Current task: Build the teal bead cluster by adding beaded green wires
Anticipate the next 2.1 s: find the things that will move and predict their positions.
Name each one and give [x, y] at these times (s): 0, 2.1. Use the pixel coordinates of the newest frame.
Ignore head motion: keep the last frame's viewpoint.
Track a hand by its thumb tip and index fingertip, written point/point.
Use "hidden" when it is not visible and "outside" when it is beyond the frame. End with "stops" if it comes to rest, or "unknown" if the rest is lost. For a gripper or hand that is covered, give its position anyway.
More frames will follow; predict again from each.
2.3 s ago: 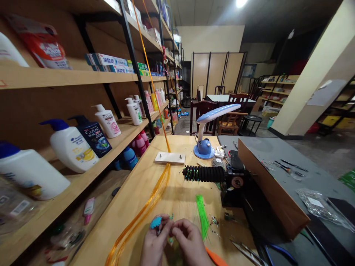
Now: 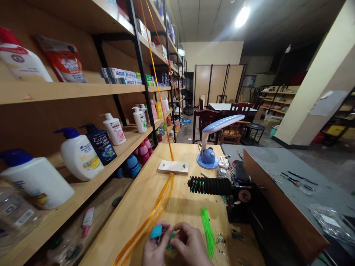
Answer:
teal bead cluster: [156, 232] [183, 258]
left hand: [171, 227]/[168, 225] [191, 253]/[189, 245]
right hand: [171, 240]/[171, 236] [191, 233]/[185, 231]

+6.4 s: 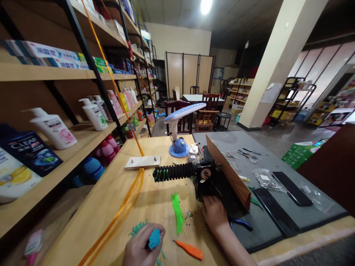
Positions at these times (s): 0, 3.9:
right hand: [205, 205]/[199, 203] [170, 218]/[171, 225]

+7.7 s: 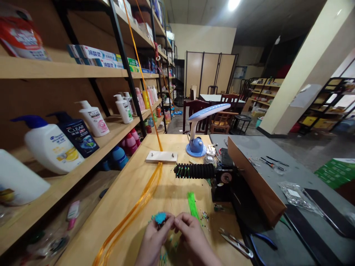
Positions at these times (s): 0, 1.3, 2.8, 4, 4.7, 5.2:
teal bead cluster: [160, 218] [148, 200] [149, 225] [152, 231] stops
left hand: [174, 217]/[173, 219] [162, 196]/[155, 205] [147, 228]/[153, 229] [165, 229]/[161, 230] [167, 229]/[164, 226] [165, 228]/[164, 227]
right hand: [173, 218]/[175, 227] [170, 219]/[168, 225] [169, 226]/[175, 233] [166, 233]/[167, 242] [170, 231]/[169, 241] [170, 228]/[171, 239]

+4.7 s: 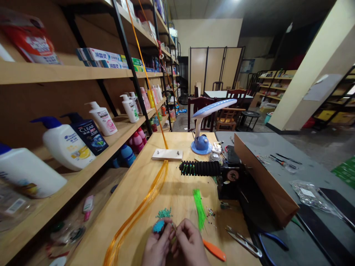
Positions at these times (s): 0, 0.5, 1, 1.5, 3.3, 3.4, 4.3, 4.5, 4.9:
teal bead cluster: [159, 226] [160, 226] [162, 226] [168, 230] [171, 217] stops
left hand: [173, 224]/[170, 221] [172, 223]/[171, 222] [174, 224]/[173, 223] [173, 228]/[180, 227] [183, 217]/[182, 218] unknown
right hand: [176, 226]/[176, 235] [176, 224]/[177, 234] [178, 223]/[180, 232] [177, 223]/[179, 230] [191, 218]/[191, 228] [189, 221]/[189, 231] [187, 219]/[186, 229] stops

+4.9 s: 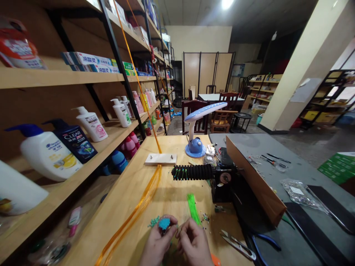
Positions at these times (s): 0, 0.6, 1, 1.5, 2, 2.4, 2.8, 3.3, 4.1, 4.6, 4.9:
teal bead cluster: [164, 223] [164, 225] [160, 219] [169, 239] [162, 219] [166, 228] [167, 229] [168, 229] [166, 224] [161, 228] [164, 228]
orange-handled awl: [215, 261] [215, 261] [215, 261] [215, 261] [215, 261] [215, 261] [215, 261] [215, 261] [215, 261] [215, 261] [201, 252]
left hand: [176, 223]/[175, 222] [180, 227]/[176, 227] [176, 218]/[173, 222] [173, 230]/[178, 219] [177, 219]/[172, 212] [180, 225]/[178, 226] unknown

